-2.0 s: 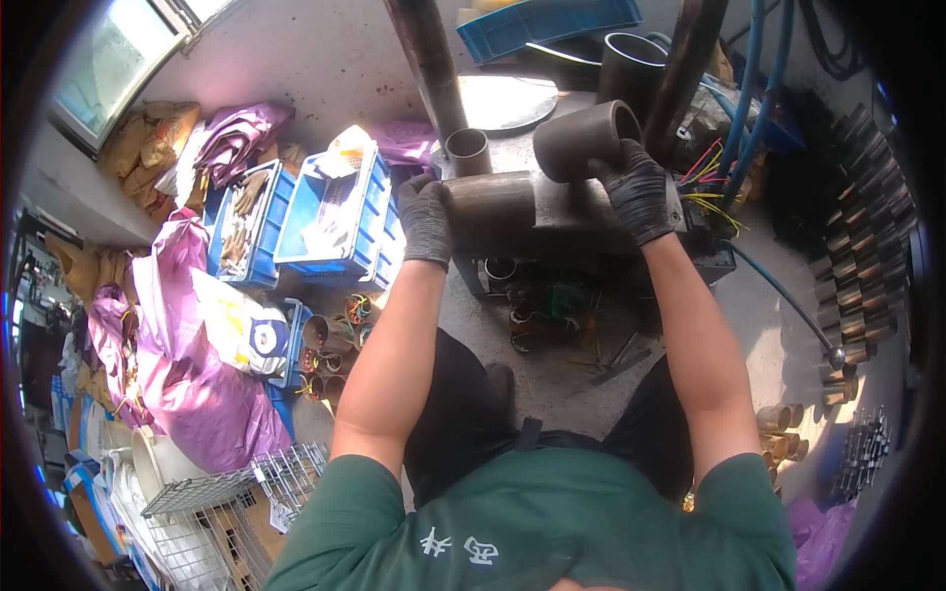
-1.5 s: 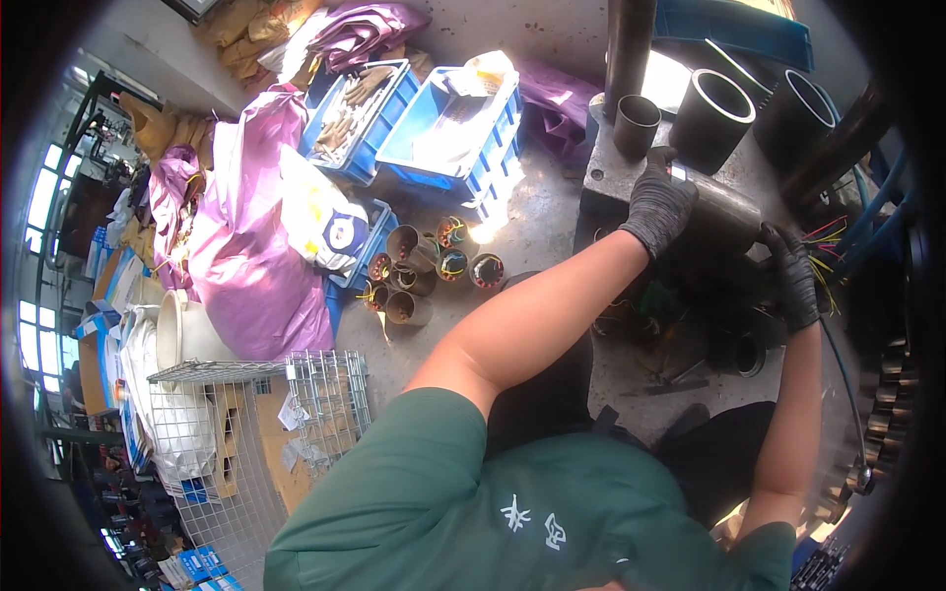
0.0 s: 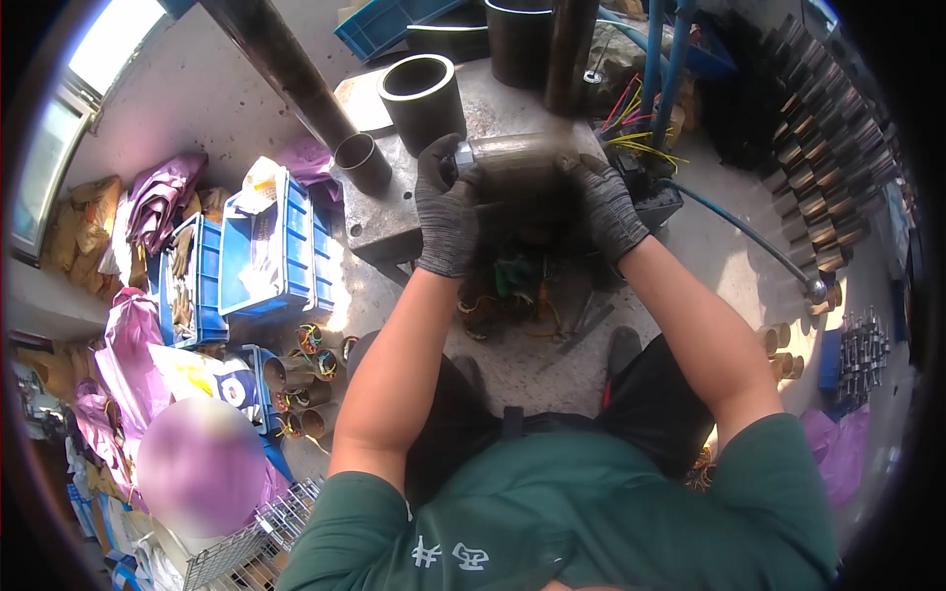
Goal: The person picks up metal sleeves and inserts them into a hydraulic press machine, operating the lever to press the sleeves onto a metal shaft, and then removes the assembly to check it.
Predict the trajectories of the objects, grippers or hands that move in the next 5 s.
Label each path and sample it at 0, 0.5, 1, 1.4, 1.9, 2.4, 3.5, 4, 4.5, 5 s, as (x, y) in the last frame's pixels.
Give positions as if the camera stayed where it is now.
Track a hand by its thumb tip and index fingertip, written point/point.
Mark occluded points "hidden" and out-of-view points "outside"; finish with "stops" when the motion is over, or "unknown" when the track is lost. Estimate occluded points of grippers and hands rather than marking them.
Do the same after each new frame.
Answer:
narrow thick-walled steel sleeve: (520, 165) (526, 163) (562, 132) stops
wound motor stator ring: (463, 161) (445, 193) (464, 197) (554, 245) (684, 276) (700, 410) hidden hidden hidden hidden
left hand: (476, 169)/(454, 137) (413, 163)/(426, 161) (410, 168)/(444, 156) (548, 255)/(560, 221) (433, 137)/(384, 128) (401, 136)/(391, 126) (292, 209)/(292, 192) (356, 439)/(350, 436) (361, 442)/(345, 439) (367, 351)/(346, 337)
right hand: (563, 157)/(555, 159) (560, 161)/(554, 155) (575, 143)/(567, 111) (558, 216)/(542, 229) (693, 274)/(687, 265) (697, 416)/(697, 417) (716, 495)/(720, 498) (769, 352)/(768, 346) (662, 254)/(654, 247) (639, 297)/(629, 284)

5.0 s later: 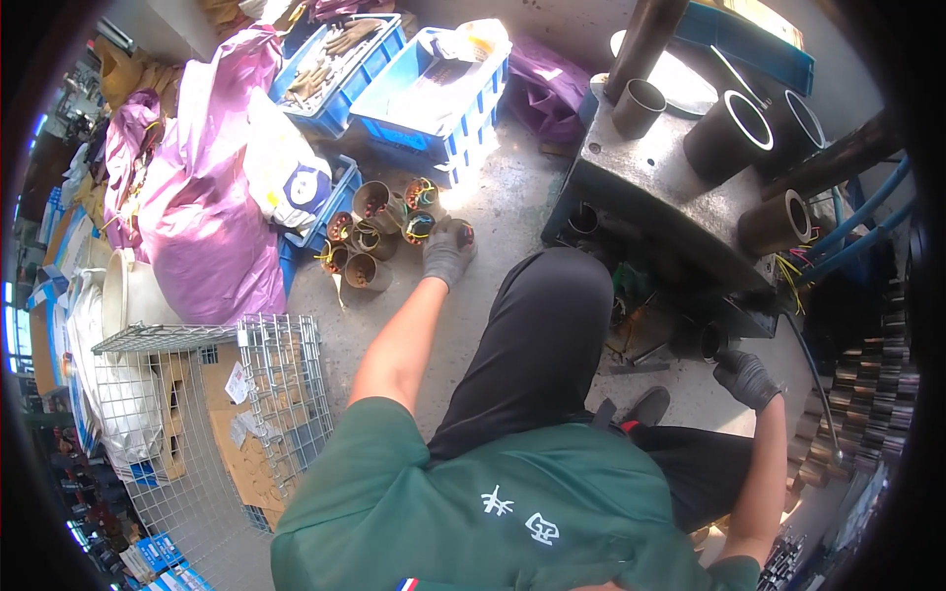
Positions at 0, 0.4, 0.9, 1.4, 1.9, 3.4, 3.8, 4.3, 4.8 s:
narrow thick-walled steel sleeve: (774, 223) (774, 223) (774, 223) (774, 223) (774, 223) (762, 223) (771, 234) (845, 136) (810, 57)
shiny metal housing sleeve: (457, 239) (456, 273) (456, 321) (469, 199) (695, 61) (760, 103) stops
left hand: (466, 245)/(457, 219) (482, 245)/(461, 226) (468, 315)/(428, 294) (487, 215)/(448, 170) (682, 28)/(676, 27) (704, 276)/(710, 247) (661, 333)/(667, 314) (683, 345)/(686, 335) (696, 344)/(701, 326)
right hand: (719, 376)/(716, 361) (722, 368)/(719, 352) (717, 370)/(717, 357) (715, 340)/(713, 310) (700, 335)/(696, 313) (748, 209)/(753, 194) (760, 223)/(780, 218) (839, 136)/(864, 131) (804, 35)/(820, 47)

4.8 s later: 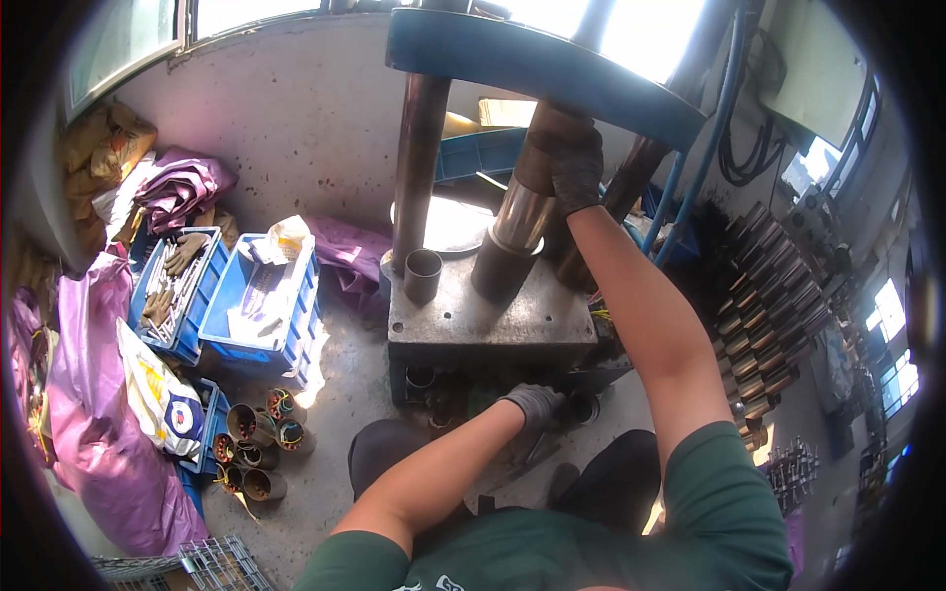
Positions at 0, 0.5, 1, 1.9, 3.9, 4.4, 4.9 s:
narrow thick-walled steel sleeve: (551, 145) (550, 157) (525, 231) stops
small thin-walled steel tube: (423, 276) (423, 276) (413, 273) (544, 146) hidden hidden hidden
press lever with ball knob: (690, 380) (690, 380) (690, 380) (704, 321) (661, 385) (674, 392) (670, 380)
left hand: (557, 424)/(556, 408) (555, 418)/(554, 401) (436, 278)/(390, 255) (562, 169)/(543, 131) (639, 277)/(630, 248) unknown
right hand: (541, 129)/(562, 123) (534, 160)/(554, 147) (673, 348)/(682, 342) (714, 279)/(716, 278) (643, 428)/(644, 431) (649, 441)/(660, 404) (660, 420)/(662, 416)

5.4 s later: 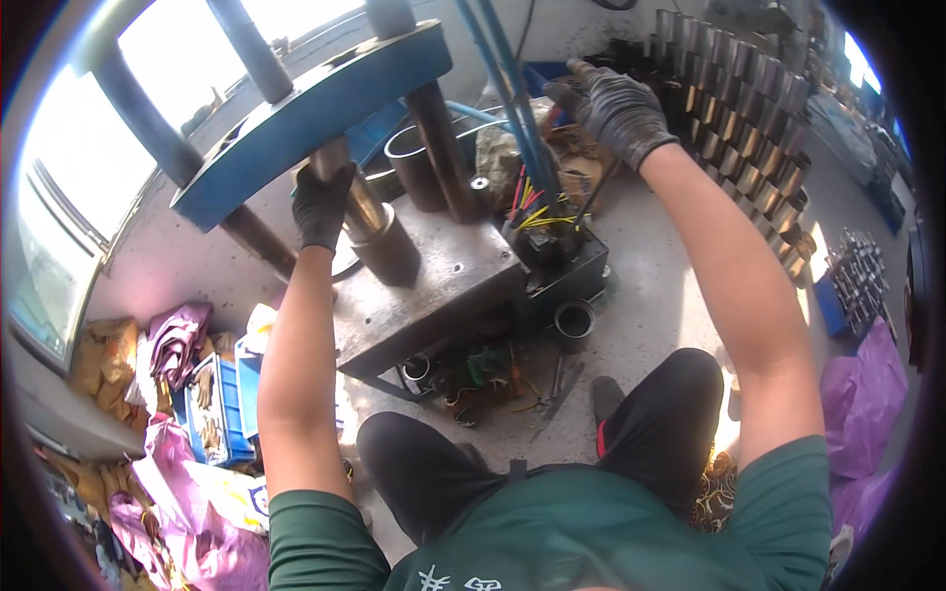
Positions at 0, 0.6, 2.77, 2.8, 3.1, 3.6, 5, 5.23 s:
shiny metal housing sleeve: (361, 210) (361, 210) (385, 296) (383, 299) (393, 299) (433, 299) (664, 427) (661, 426)
small thin-walled steel tube: (328, 160) (351, 281) (325, 315) stops
press lever with ball knob: (600, 185) (599, 180) (617, 250) stops
left hand: (343, 169)/(309, 170) (341, 273)/(313, 256) (329, 311)/(378, 277) (326, 312)/(374, 275) (348, 305)/(384, 272) (466, 323)/(385, 277) (496, 393)/(499, 378) (482, 396)/(483, 386)
right hand: (545, 89)/(565, 67) (543, 92)/(581, 82) (528, 317)/(509, 292) (521, 321)/(505, 296) (515, 318)/(506, 304) (500, 298)/(490, 288) (657, 414)/(651, 415) (656, 414)/(650, 414)

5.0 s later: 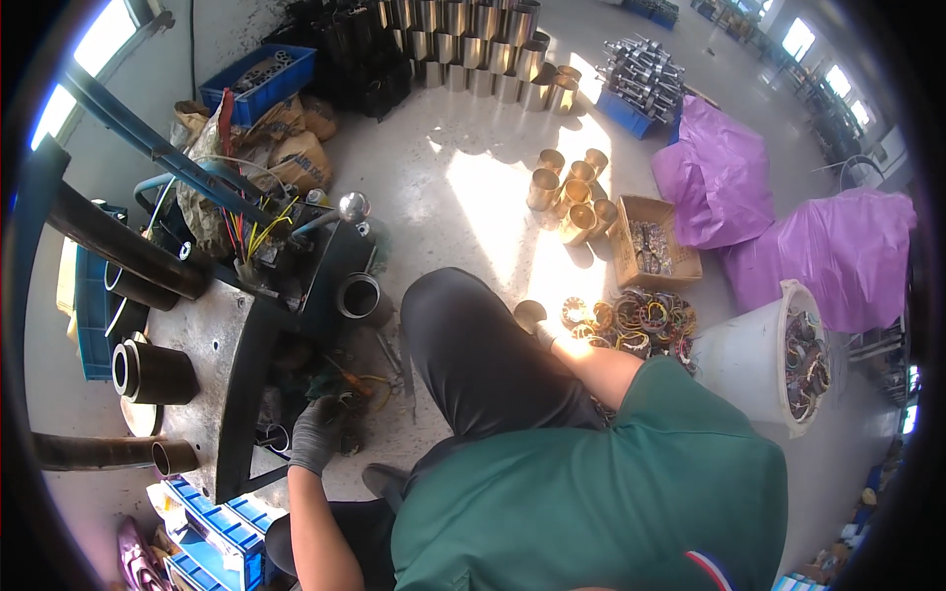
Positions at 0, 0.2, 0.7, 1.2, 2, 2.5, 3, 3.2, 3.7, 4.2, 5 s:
wide dark steel sleeve: (163, 375) (163, 375) (163, 375) (163, 375) (172, 361) (175, 341) (211, 329) (212, 332) (219, 326) (211, 333) (200, 349)
narrow thick-walled steel sleeve: (126, 371) (126, 371) (126, 371) (126, 371) hidden hidden hidden hidden hidden hidden (279, 225)
wound motor stator ring: hidden hidden hidden hidden hidden hidden (182, 385) (177, 389) (186, 455) (194, 460) (194, 460)
left hand: (343, 414)/(337, 398) (338, 423)/(334, 412) (347, 433)/(341, 422) (248, 414)/(236, 398) (178, 396)/(179, 398) (171, 374)/(170, 377) (184, 375)/(177, 367) (186, 369)/(173, 359) (190, 438)/(174, 431) (225, 369)/(200, 354) (236, 317)/(203, 312)
right hand: (515, 314)/(510, 319) (515, 314)/(509, 318) (506, 243)/(499, 245) (401, 276)/(397, 270) (140, 369)/(117, 352) (172, 357)/(129, 330) (218, 327)/(192, 281) (210, 330)/(193, 286) (208, 298)/(203, 267) (219, 269)/(220, 249) (277, 191)/(279, 197)

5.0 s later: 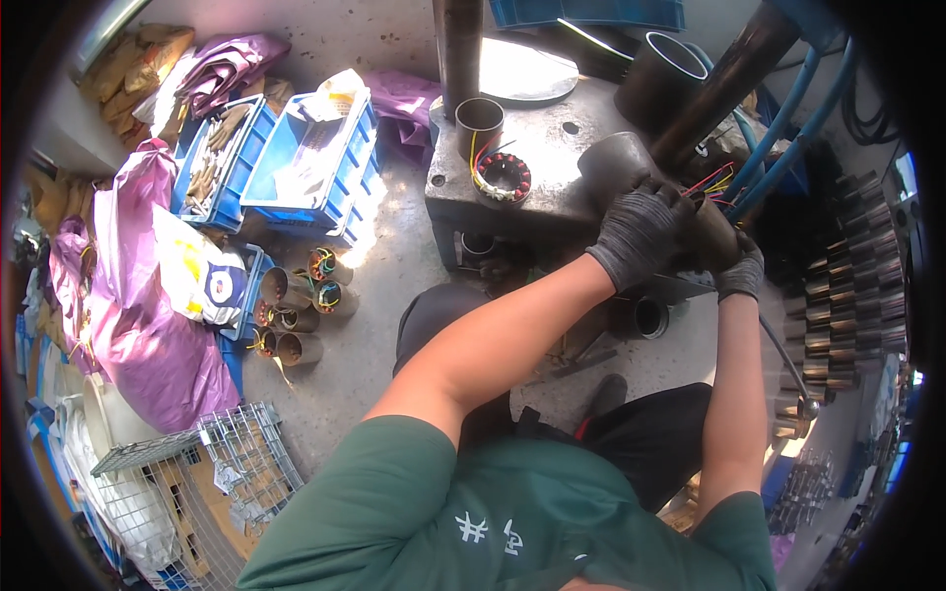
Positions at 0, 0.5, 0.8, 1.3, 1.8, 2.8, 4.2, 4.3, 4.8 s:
wide dark steel sleeve: (627, 180) (599, 129) (556, 108) (573, 119) stops
narrow thick-walled steel sleeve: (709, 233) (683, 204) (670, 194) stops
wound motor stator ring: (503, 177) (503, 177) (504, 179) (506, 180) (585, 227) (695, 450) hidden hidden hidden
left hand: (686, 243)/(690, 206) (602, 129)/(585, 92) (559, 120)/(544, 91) (507, 174)/(499, 163) (582, 247)/(586, 222) (565, 317)/(588, 308) (394, 168)/(407, 149) (362, 193)/(369, 176) (343, 386)/(334, 379)
right hand: (739, 231)/(727, 226) (694, 200)/(711, 175) (673, 203)/(689, 166) (690, 213)/(709, 191) (688, 223)/(653, 233) (696, 452)/(699, 448) (627, 533)/(634, 537) (636, 532)/(641, 535) (694, 452)/(695, 454)

